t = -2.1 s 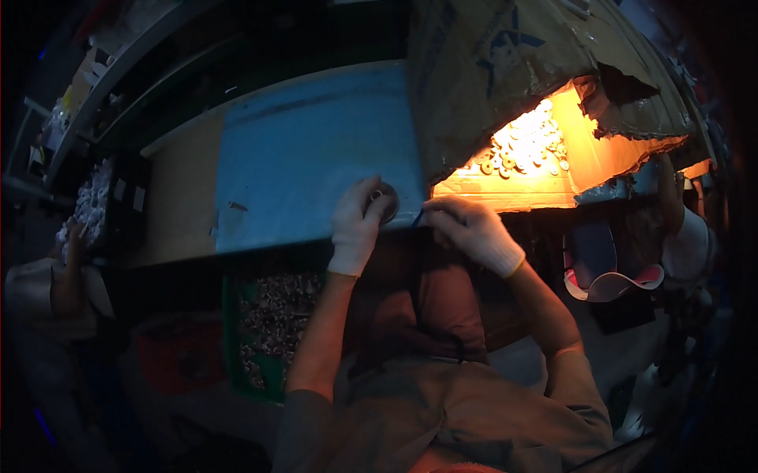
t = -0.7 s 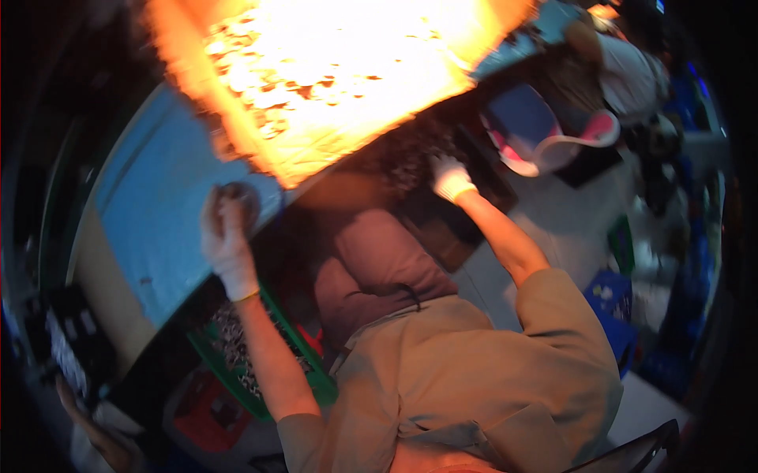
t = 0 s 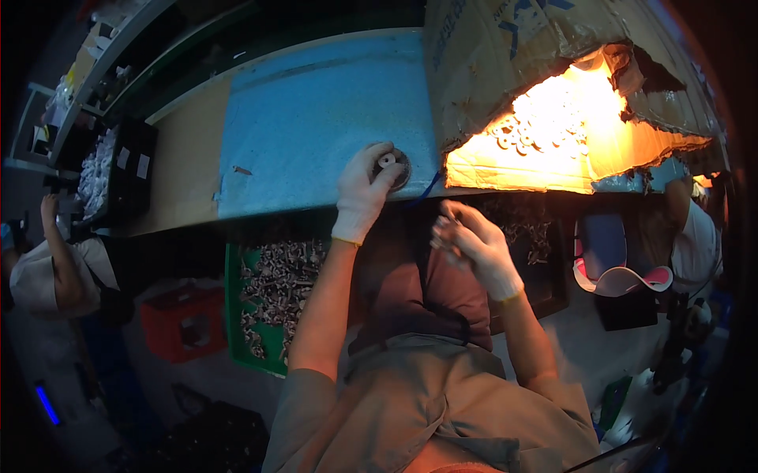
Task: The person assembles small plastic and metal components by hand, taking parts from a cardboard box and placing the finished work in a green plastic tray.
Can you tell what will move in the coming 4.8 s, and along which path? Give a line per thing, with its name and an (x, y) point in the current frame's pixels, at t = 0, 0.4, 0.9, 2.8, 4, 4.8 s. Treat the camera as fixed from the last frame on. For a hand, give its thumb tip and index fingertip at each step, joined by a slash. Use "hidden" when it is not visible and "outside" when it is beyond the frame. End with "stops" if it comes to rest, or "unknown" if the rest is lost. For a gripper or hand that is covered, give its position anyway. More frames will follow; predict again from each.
small brown plastic figurine: (451, 218) (404, 146) (396, 146) hidden hidden hidden
left hand: (396, 169)/(386, 148) (400, 167)/(394, 145) (387, 154)/(374, 127) (284, 287)/(273, 278) (415, 205)/(423, 202) (341, 179)/(348, 178)
right hand: (457, 224)/(445, 209) (401, 154)/(411, 128) (400, 156)/(410, 141) (436, 222)/(432, 216) (426, 213)/(428, 194) (351, 140)/(355, 132)

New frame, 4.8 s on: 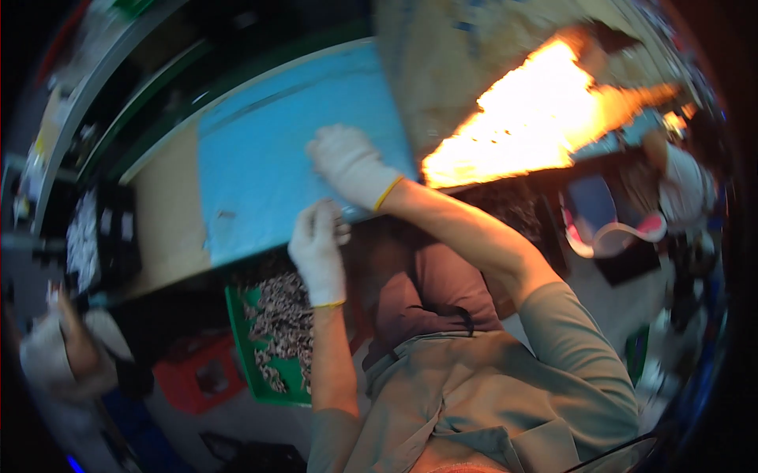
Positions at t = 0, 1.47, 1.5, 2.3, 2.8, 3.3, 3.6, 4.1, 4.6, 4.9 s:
small brown plastic figurine: hidden (510, 235) (507, 234) (397, 249) (377, 163) (362, 168) (361, 175) (359, 189) (328, 320) hidden
left hand: (323, 206)/(329, 202) (348, 180)/(353, 180) (345, 184)/(348, 183) (376, 243)/(387, 235) (371, 182)/(359, 165) (362, 181)/(360, 168) (369, 147)/(368, 137) (344, 199)/(352, 185) (330, 326)/(318, 316) (297, 276)/(288, 263)
right hand: (324, 164)/(326, 156) (517, 225)/(509, 224) (513, 225)/(504, 224) (411, 262)/(402, 224) (367, 170)/(377, 143) (363, 173)/(377, 155) (366, 181)/(372, 159) (359, 208)/(363, 186) (341, 309)/(344, 296) (439, 252)/(436, 242)

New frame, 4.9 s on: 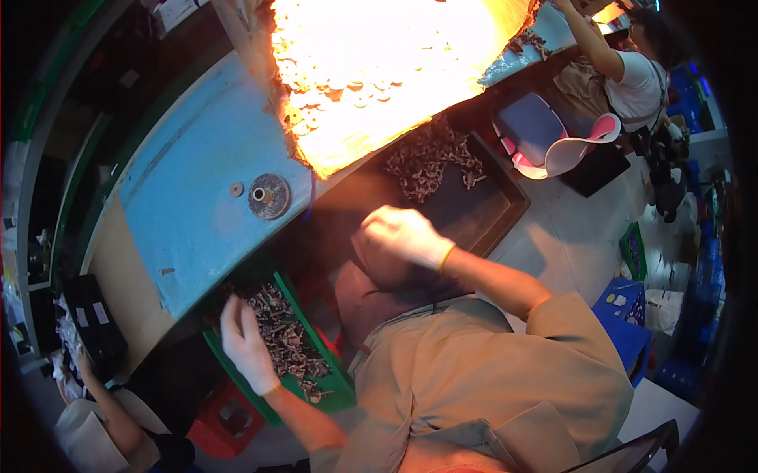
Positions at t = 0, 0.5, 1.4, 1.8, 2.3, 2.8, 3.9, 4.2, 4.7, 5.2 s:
small round plastic disc with hole: (237, 189) (237, 189) (237, 189) (242, 201) (262, 194) hidden hidden hidden hidden hidden
small brown plastic figurine: hidden hidden (440, 203) (389, 220) (318, 187) (255, 174) hidden hidden hidden (231, 213)
left hand: (245, 310)/(234, 299) (238, 194)/(225, 190) (218, 200)/(214, 203) (239, 197)/(236, 198) (259, 192)/(261, 188) (254, 188)/(254, 177) (246, 169)/(254, 154) (243, 162)/(250, 147) (242, 167)/(249, 151) (209, 236)/(235, 214)
right hand: (373, 235)/(368, 225) (427, 173)/(436, 163) (444, 190)/(438, 201) (391, 212)/(374, 213) (303, 210)/(304, 188) (262, 186)/(268, 167) (286, 186)/(288, 176) (277, 187)/(280, 170) (278, 185)/(283, 172) (210, 204)/(228, 189)

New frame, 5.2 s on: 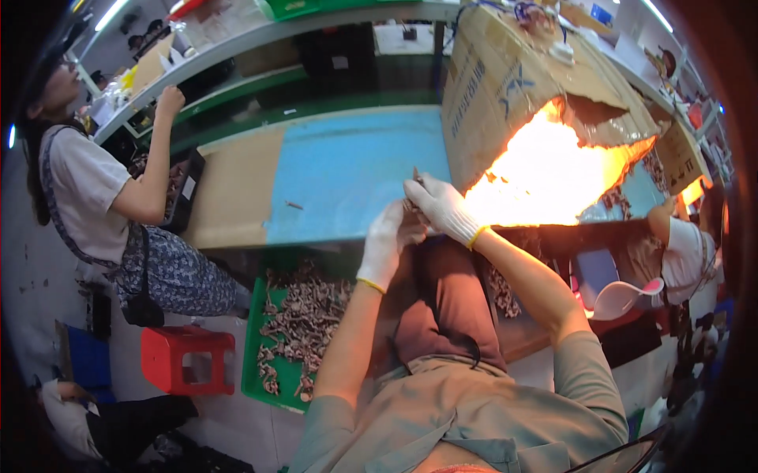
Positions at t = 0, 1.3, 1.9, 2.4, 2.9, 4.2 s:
small brown plastic figurine: (413, 203) (298, 368) hidden hidden hidden hidden
left hand: (394, 204)/(413, 206) (306, 368)/(292, 365) (330, 358)/(317, 350) (316, 374)/(297, 371) (336, 327)/(316, 314) (422, 205)/(420, 202)
right hand: (409, 188)/(415, 191) (385, 325)/(386, 331) (480, 280)/(473, 280) (518, 156)/(515, 152) (512, 193)/(506, 195) (507, 323)/(518, 311)

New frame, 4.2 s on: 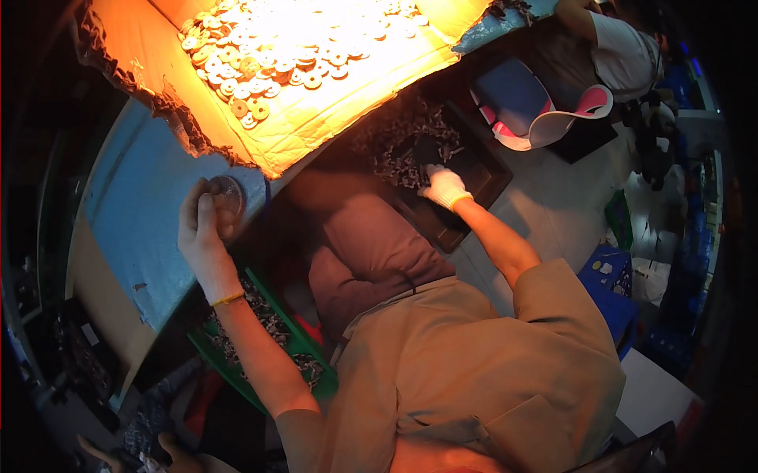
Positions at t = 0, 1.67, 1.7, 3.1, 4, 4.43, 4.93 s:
left hand: (204, 193)/(205, 182) (188, 166)/(194, 154) (190, 164)/(198, 151) (237, 328)/(224, 322) (238, 181)/(219, 172) (237, 198)/(222, 180) (221, 203)/(194, 182)
right hand: (423, 191)/(428, 169) (225, 185)/(211, 161) (228, 182)/(213, 156) (319, 242)/(317, 236) (302, 79)/(303, 78) (224, 192)/(227, 177) (213, 200)/(216, 178)

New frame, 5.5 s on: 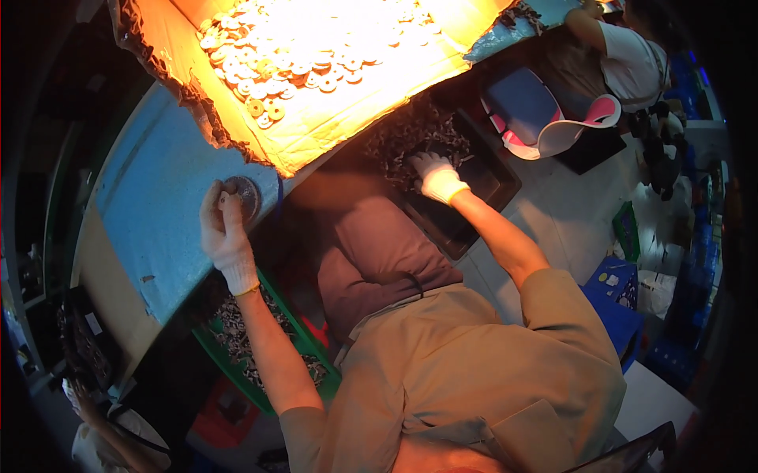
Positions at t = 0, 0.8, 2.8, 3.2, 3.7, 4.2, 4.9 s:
small brown plastic figurine: hidden (310, 186) (281, 271) (290, 295) (279, 334) hidden hidden
left hand: (229, 197)/(216, 183) (249, 189)/(229, 175) (283, 283)/(268, 271) (290, 300)/(289, 287) (295, 337)/(285, 331) (275, 360)/(255, 358) (237, 220)/(217, 210)
right hand: (417, 178)/(416, 164) (307, 202)/(304, 170) (263, 255)/(276, 257) (277, 296)/(278, 275) (271, 327)/(283, 316) (301, 98)/(302, 99) (307, 51)/(326, 60)

